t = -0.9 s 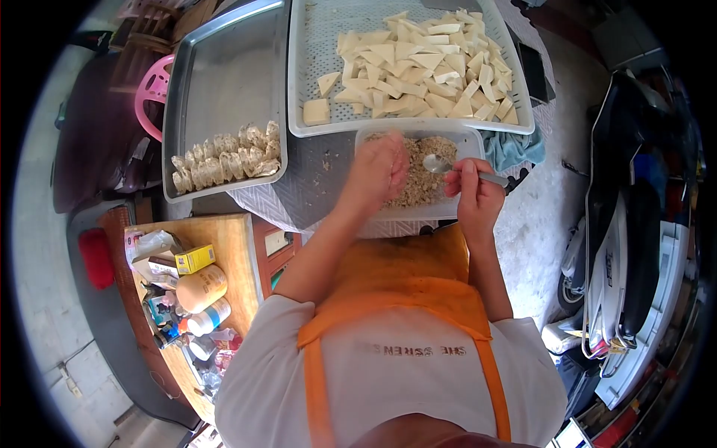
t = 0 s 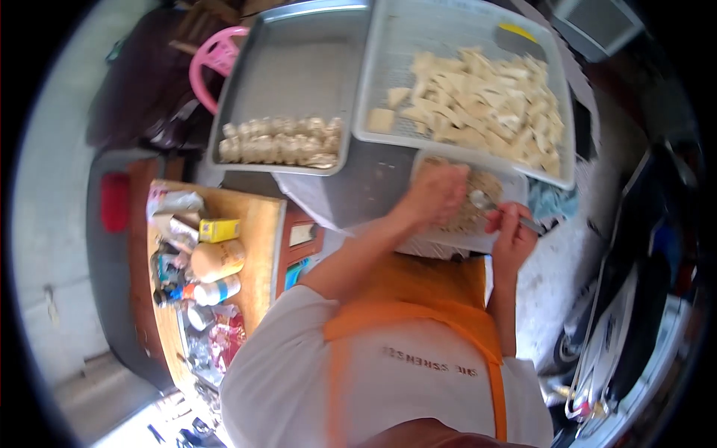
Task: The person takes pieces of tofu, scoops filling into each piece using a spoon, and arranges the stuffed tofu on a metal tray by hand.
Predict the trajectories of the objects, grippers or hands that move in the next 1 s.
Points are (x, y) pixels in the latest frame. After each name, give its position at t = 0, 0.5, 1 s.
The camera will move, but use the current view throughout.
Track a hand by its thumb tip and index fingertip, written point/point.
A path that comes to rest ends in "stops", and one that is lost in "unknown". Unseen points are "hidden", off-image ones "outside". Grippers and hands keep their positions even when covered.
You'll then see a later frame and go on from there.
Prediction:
left hand: (458, 168)/(456, 195) (468, 174)/(454, 197) (485, 188)/(488, 184)

